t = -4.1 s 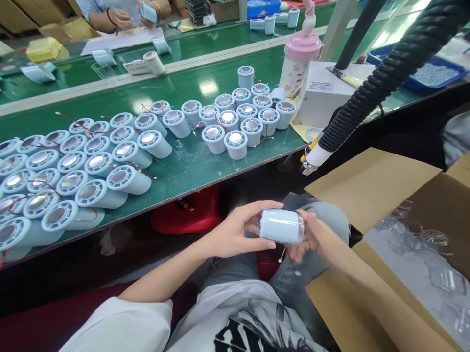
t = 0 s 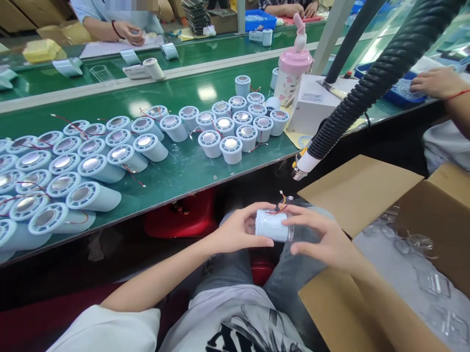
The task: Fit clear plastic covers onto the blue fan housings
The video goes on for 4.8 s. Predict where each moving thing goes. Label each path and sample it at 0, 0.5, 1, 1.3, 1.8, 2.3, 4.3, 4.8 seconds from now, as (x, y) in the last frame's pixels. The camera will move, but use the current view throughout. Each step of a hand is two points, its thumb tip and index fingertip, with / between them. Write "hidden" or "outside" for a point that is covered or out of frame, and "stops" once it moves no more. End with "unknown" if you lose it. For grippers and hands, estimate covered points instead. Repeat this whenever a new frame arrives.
light blue cylindrical fan housing: (271, 225) (274, 232) (274, 234) (275, 236) (277, 237) (276, 233) (186, 82) (186, 82)
clear plastic cover: (281, 227) (284, 233) (284, 236) (284, 238) (286, 239) (285, 235) (189, 86) (189, 86)
light blue cylindrical fan housing: (127, 158) (127, 158) (127, 158) (127, 158) (127, 158) (127, 158) (119, 170) (154, 182)
left hand: (275, 249)/(277, 209) (272, 262)/(282, 211) (271, 267)/(282, 214) (270, 268)/(283, 215) (271, 272)/(286, 219) (275, 259)/(281, 216) (116, 152)/(117, 152) (150, 196)/(149, 167)
right hand: (288, 241)/(284, 227) (290, 248)/(286, 223) (291, 238)/(285, 222) (292, 228)/(285, 222) (294, 215)/(282, 239) (300, 221)/(276, 230) unknown

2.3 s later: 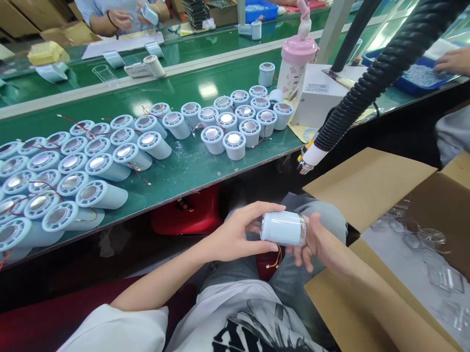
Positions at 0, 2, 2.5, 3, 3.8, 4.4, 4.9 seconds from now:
light blue cylindrical fan housing: (281, 228) (186, 73) stops
clear plastic cover: (290, 230) (189, 77) stops
light blue cylindrical fan housing: (132, 156) (119, 167) (153, 179) (220, 209) (274, 222) (276, 223) (278, 225)
clear plastic cover: hidden hidden hidden (294, 229) (286, 224) stops
left hand: (281, 253)/(286, 210) (120, 150)/(121, 150) (154, 193)/(153, 164) (223, 197)/(228, 198) (278, 248)/(286, 207) (278, 250)/(282, 199) (275, 257)/(286, 205)

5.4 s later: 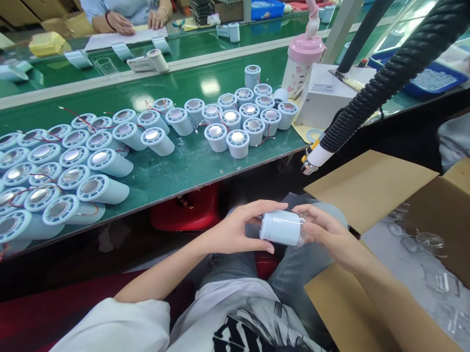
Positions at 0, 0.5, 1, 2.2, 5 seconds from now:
light blue cylindrical fan housing: (281, 228) (286, 210) (291, 183) (282, 226) (219, 80)
clear plastic cover: (290, 230) (294, 214) (294, 189) (291, 229) (219, 83)
light blue cylindrical fan housing: hidden hidden hidden (143, 158) (208, 226)
left hand: (276, 256)/(289, 206) (284, 223)/(287, 186) (302, 179)/(306, 171) (282, 249)/(285, 205) (220, 199)/(229, 207)
right hand: (298, 222)/(291, 216) (302, 199)/(287, 209) (304, 186)/(290, 186) (297, 257)/(303, 205) unknown

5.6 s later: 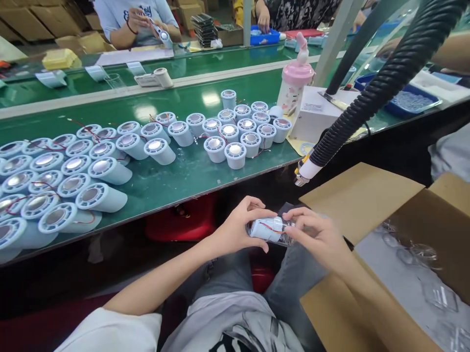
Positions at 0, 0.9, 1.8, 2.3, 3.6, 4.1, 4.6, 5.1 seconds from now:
light blue cylindrical fan housing: (267, 229) (272, 232) (279, 232) (284, 212) (260, 275) (286, 311) (288, 328) (282, 321)
clear plastic cover: (280, 231) (283, 235) (288, 236) (291, 218) (291, 275) (300, 292) (299, 307) (290, 295)
left hand: (274, 256)/(277, 217) (274, 260)/(282, 212) (276, 257)/(287, 216) (283, 219)/(284, 190) (262, 268)/(247, 233) (276, 284)/(257, 248) (273, 287)/(255, 252) (272, 286)/(253, 251)
right hand: (285, 228)/(296, 244) (289, 247)/(285, 224) (297, 229)/(291, 224) (300, 207)/(288, 212) (289, 258)/(282, 256) (294, 262)/(293, 283) (294, 266)/(299, 291) (291, 262)/(295, 286)

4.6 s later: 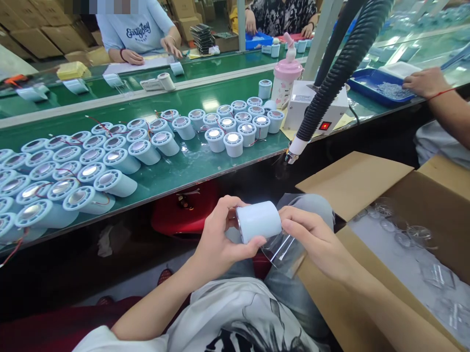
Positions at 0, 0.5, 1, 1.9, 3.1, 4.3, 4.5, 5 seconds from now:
light blue cylindrical fan housing: (259, 221) (258, 222) (251, 216) (257, 230) (268, 220) (271, 229) (270, 230) (275, 192)
clear plastic cover: (283, 250) (278, 246) (294, 231) (282, 214) (277, 222) (279, 231) (279, 231) (281, 198)
left hand: (263, 240)/(247, 212) (262, 239)/(246, 213) (256, 229)/(247, 206) (264, 216)/(268, 222) (271, 241)/(272, 201) (269, 259)/(278, 209) (268, 258)/(277, 208) (271, 192)/(277, 174)
right hand: (280, 219)/(285, 240) (278, 220)/(283, 240) (294, 201)/(292, 217) (283, 228)/(270, 219) (282, 238)/(278, 216) (284, 217)/(280, 224) (284, 212)/(281, 227) (287, 187)/(274, 196)

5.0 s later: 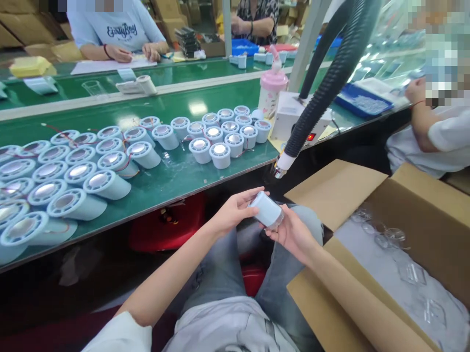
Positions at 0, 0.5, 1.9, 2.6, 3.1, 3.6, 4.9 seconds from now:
light blue cylindrical fan housing: (266, 209) (264, 195) (263, 234) (264, 239) (263, 241) (264, 245) (260, 245)
clear plastic cover: (272, 215) (270, 199) (276, 235) (273, 240) (272, 242) (271, 245) (267, 245)
left hand: (262, 212)/(267, 190) (262, 202)/(265, 180) (258, 276)/(269, 215) (257, 284)/(266, 217) (259, 282)/(266, 218) (258, 281)/(271, 228) (252, 277)/(257, 222)
right hand: (278, 203)/(265, 212) (277, 187)/(266, 198) (285, 214)/(278, 230) (280, 215)/(272, 231) (276, 222)/(269, 232) (273, 216)/(270, 262) (270, 265)/(261, 231)

